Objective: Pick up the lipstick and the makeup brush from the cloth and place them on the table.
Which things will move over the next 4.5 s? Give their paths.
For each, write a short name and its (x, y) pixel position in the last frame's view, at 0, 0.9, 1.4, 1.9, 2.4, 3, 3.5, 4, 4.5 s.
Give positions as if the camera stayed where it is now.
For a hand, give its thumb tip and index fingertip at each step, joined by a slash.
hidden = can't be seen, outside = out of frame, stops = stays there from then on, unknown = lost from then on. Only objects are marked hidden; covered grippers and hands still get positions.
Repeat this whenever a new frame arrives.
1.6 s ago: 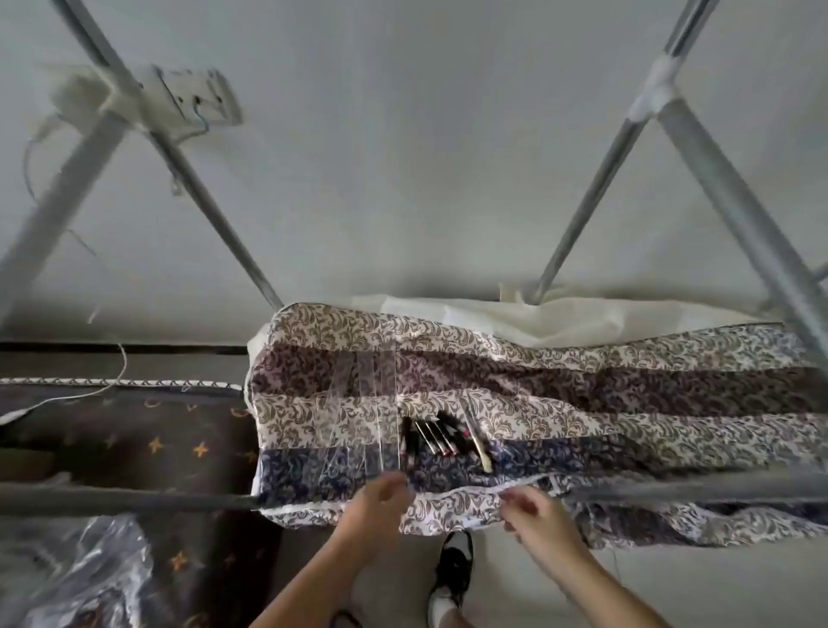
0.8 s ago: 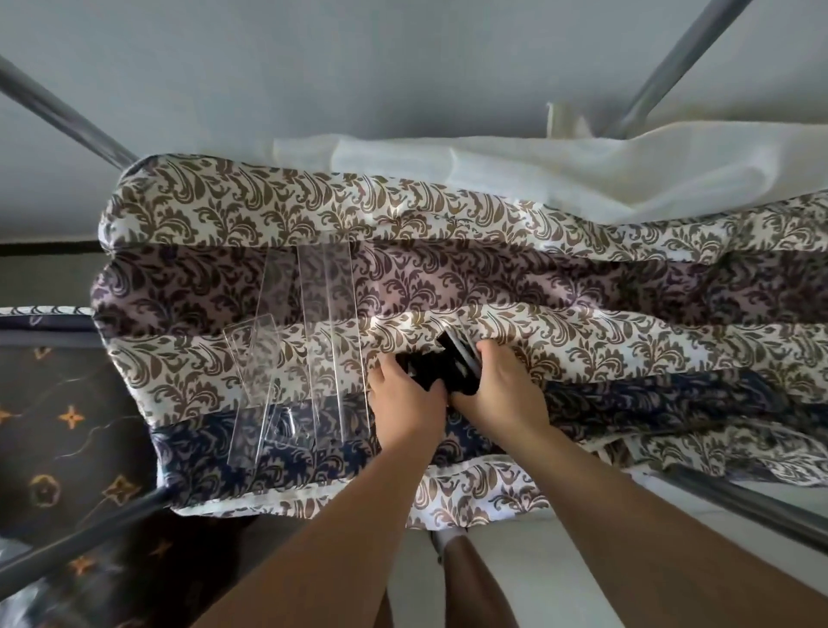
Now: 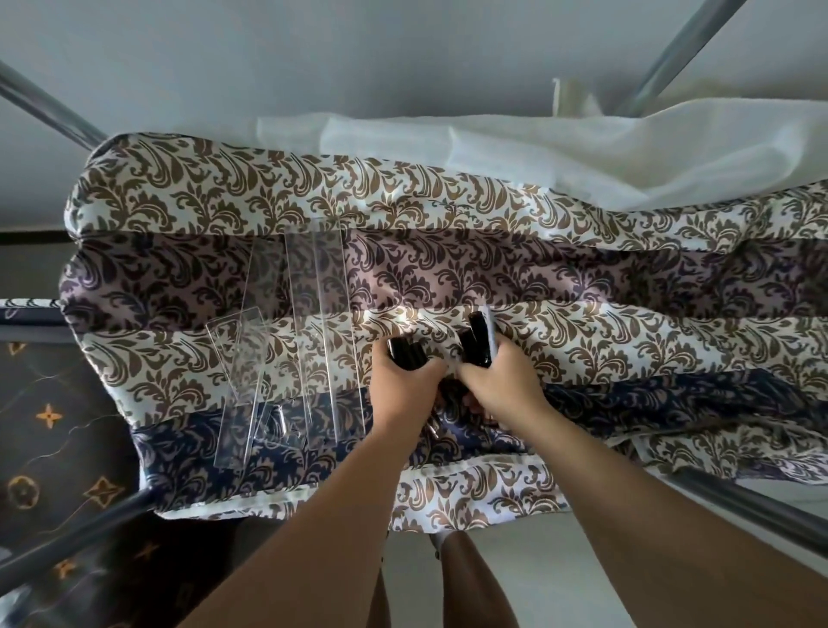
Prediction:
bunch of black lipsticks: (411, 363) (141, 598) hidden hidden hidden hidden hidden hidden hidden
left hand: (437, 362)/(412, 345) outside/(289, 449) unknown

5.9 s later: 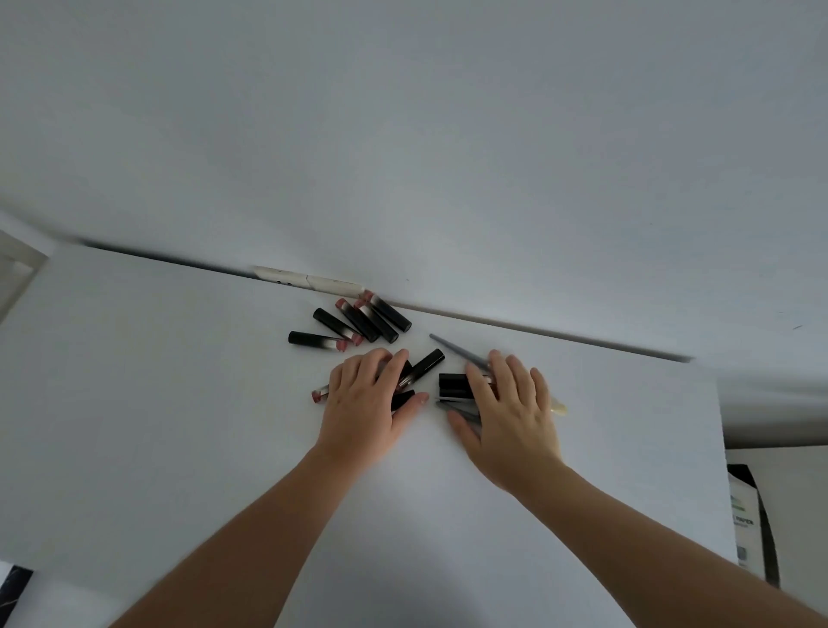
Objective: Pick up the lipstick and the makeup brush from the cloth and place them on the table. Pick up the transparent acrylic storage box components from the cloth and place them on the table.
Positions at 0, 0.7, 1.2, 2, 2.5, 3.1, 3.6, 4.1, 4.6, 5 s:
bunch of lipsticks with a makeup brush: (463, 396) (471, 397) (488, 402) (488, 402) hidden hidden hidden hidden hidden hidden
left hand: (417, 391)/(395, 356) (413, 391)/(391, 353) (391, 386)/(386, 353) outside unknown
right hand: (457, 410)/(479, 372) (457, 411)/(480, 360) (563, 396)/(554, 363) outside unknown

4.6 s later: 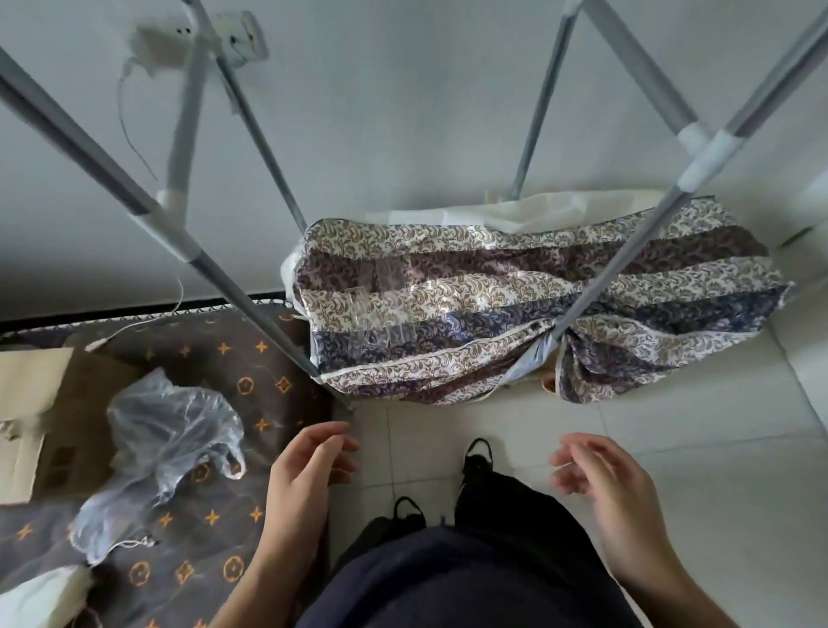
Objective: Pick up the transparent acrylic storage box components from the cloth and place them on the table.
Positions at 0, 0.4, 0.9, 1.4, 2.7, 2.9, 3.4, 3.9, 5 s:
long clear acrylic tray: (367, 298) (367, 298) (367, 298) (367, 303) (394, 306) (392, 290) (385, 233) (442, 256) outside
pair of long clear acrylic trays: (396, 295) (396, 295) (396, 295) (395, 294) (432, 284) (442, 281) (469, 237) (529, 332) hidden
small clear acrylic side panel: hidden hidden (358, 302) (363, 306) (391, 309) (393, 292) (382, 239) (440, 262) outside
small clear acrylic side panel: hidden hidden (375, 308) (375, 308) (398, 311) (397, 294) (389, 242) (439, 265) outside
left hand: (334, 441)/(351, 432) (340, 347)/(348, 341) (363, 307)/(343, 307) (368, 303)/(364, 319) (407, 303)/(401, 314) (407, 288)/(401, 284) (403, 234)/(399, 238) (461, 246)/(463, 263) outside
right hand: (570, 446)/(558, 449) (529, 325)/(523, 333) (420, 298)/(422, 301) (378, 311)/(407, 298) (423, 304)/(444, 281) (432, 302)/(446, 271) (455, 265)/(475, 225) (481, 352)/(547, 329) unknown

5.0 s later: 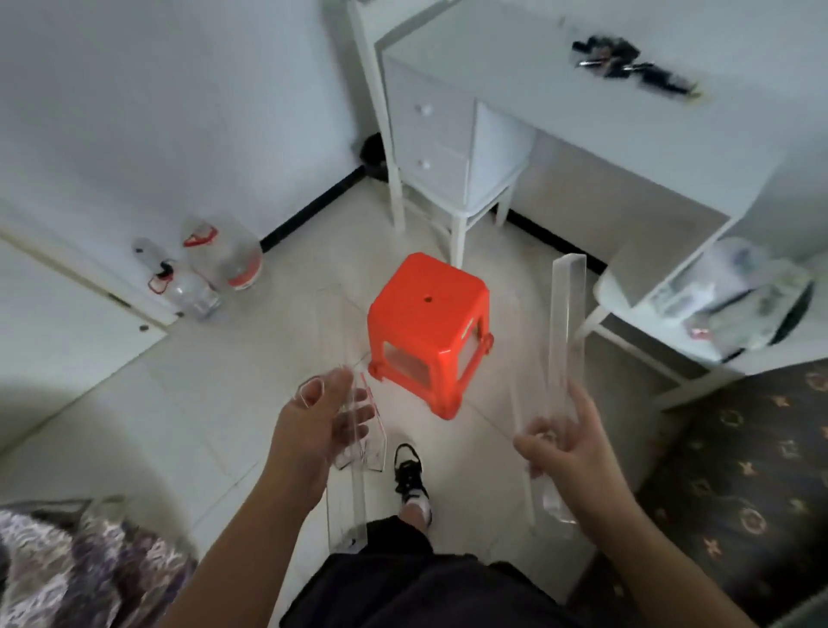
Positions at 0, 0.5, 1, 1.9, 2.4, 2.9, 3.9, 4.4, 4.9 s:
long clear acrylic tray: (343, 425) (452, 225) (535, 125) (592, 47) (563, 46) (547, 52) (544, 60) stops
pair of long clear acrylic trays: (551, 395) (644, 244) (733, 118) (767, 53) (676, 65) (646, 55) (619, 56) (614, 62) (619, 52)
small clear acrylic side panel: (343, 417) (456, 214) (540, 113) (600, 39) (565, 41) (544, 47) stops
small clear acrylic side panel: (357, 434) (461, 233) (544, 129) (600, 56) (564, 51) (545, 55) stops
left hand: (345, 369)/(353, 378) (481, 191)/(475, 219) (556, 93)/(547, 119) (615, 18)/(605, 33) (581, 35)/(574, 43) (563, 46)/(557, 53) (568, 50)/(550, 52) (565, 47)/(556, 19) (546, 72)/(539, 57)
right hand: (511, 444)/(553, 367) (592, 293)/(659, 256) (678, 188)/(733, 145) (710, 115)/(754, 76) (644, 118)/(680, 86) (620, 106)/(651, 67) (622, 90)/(643, 63) (623, 80)/(650, 56) (583, 89)/(590, 76)

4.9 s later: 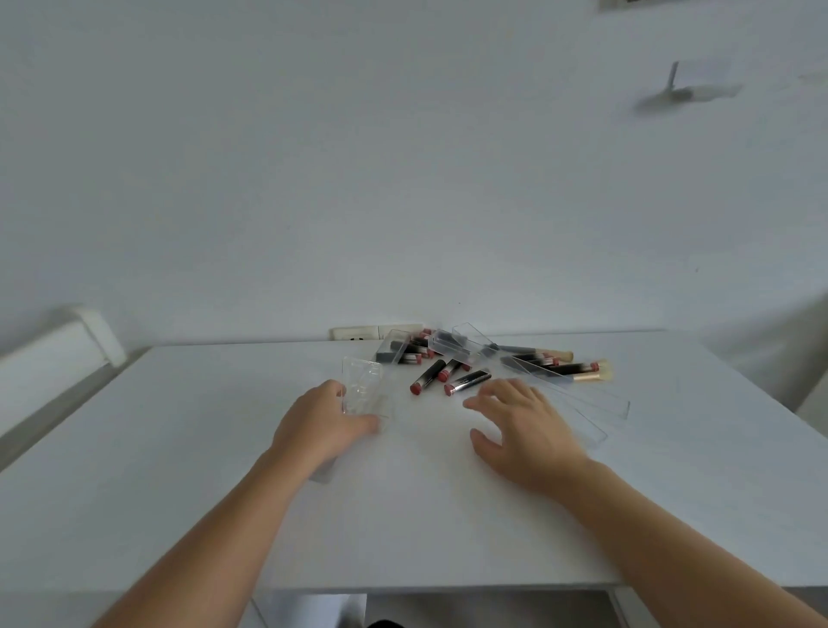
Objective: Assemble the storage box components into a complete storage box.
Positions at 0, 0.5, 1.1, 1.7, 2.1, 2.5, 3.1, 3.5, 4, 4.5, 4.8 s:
long clear acrylic tray: (360, 408) (374, 381) (478, 410) (501, 413) (505, 418) (503, 420) (506, 423) (508, 424) (507, 422) stops
small clear acrylic side panel: (362, 388) (375, 368) (474, 385) (434, 367) (458, 410) (467, 418) (463, 426) stops
small clear acrylic side panel: (373, 412) (373, 412) (373, 412) (373, 412) (373, 412) (373, 412) (373, 412) (370, 408) (396, 391) (406, 388) (397, 386)
left hand: (379, 419)/(348, 398) (379, 401)/(362, 382) (477, 396)/(468, 411) (433, 388)/(430, 383) (457, 417)/(443, 389) (472, 422)/(449, 404) (388, 407)/(355, 384) (377, 419)/(365, 379) (387, 391)/(384, 382) (407, 351)/(412, 358) (400, 352)/(416, 352)
right hand: (472, 428)/(463, 401) (478, 424)/(473, 414) (488, 381)/(473, 382) (498, 379)/(478, 369) (503, 375)/(478, 373) (499, 375)/(481, 368) (500, 378)/(481, 369) (499, 378)/(482, 371) (500, 375)/(479, 371) (498, 376)/(478, 373) (495, 369)/(474, 365)

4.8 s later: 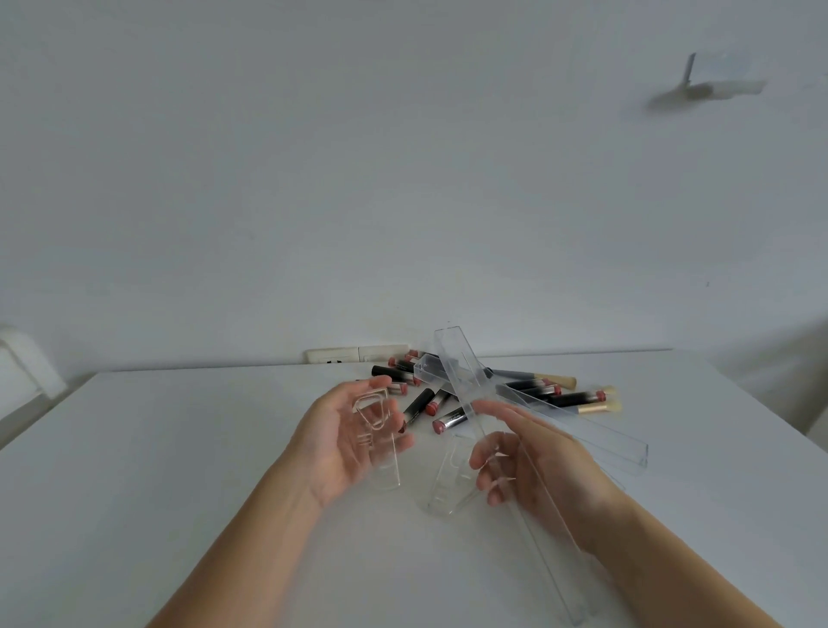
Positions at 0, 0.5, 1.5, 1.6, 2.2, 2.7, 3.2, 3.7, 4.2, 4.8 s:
long clear acrylic tray: (510, 469) (501, 444) (515, 454) (515, 454) (486, 442) (447, 425) (399, 361) (404, 370) (406, 373) (408, 375)
small clear acrylic side panel: (455, 477) (455, 477) (455, 477) (455, 477) (455, 477) (455, 477) (455, 477) (467, 503) (490, 495) (510, 521)
small clear acrylic side panel: (376, 436) (345, 451) (339, 448) (339, 445) (347, 459) (283, 463) (273, 489) (275, 500) stops
left hand: (381, 387)/(400, 386) (339, 362)/(402, 405) (366, 374)/(404, 395) (365, 371)/(404, 393) (375, 385)/(401, 400) (319, 383)/(331, 409) (270, 391)/(288, 415) (274, 394)/(292, 417) stops
right hand: (493, 409)/(469, 402) (478, 403)/(449, 394) (483, 406)/(451, 413) (480, 409)/(448, 417) (471, 422)/(442, 427) (561, 385)/(545, 424) (452, 445)/(501, 459) (446, 487)/(494, 464) (484, 473)/(500, 477) (487, 488)/(505, 473)

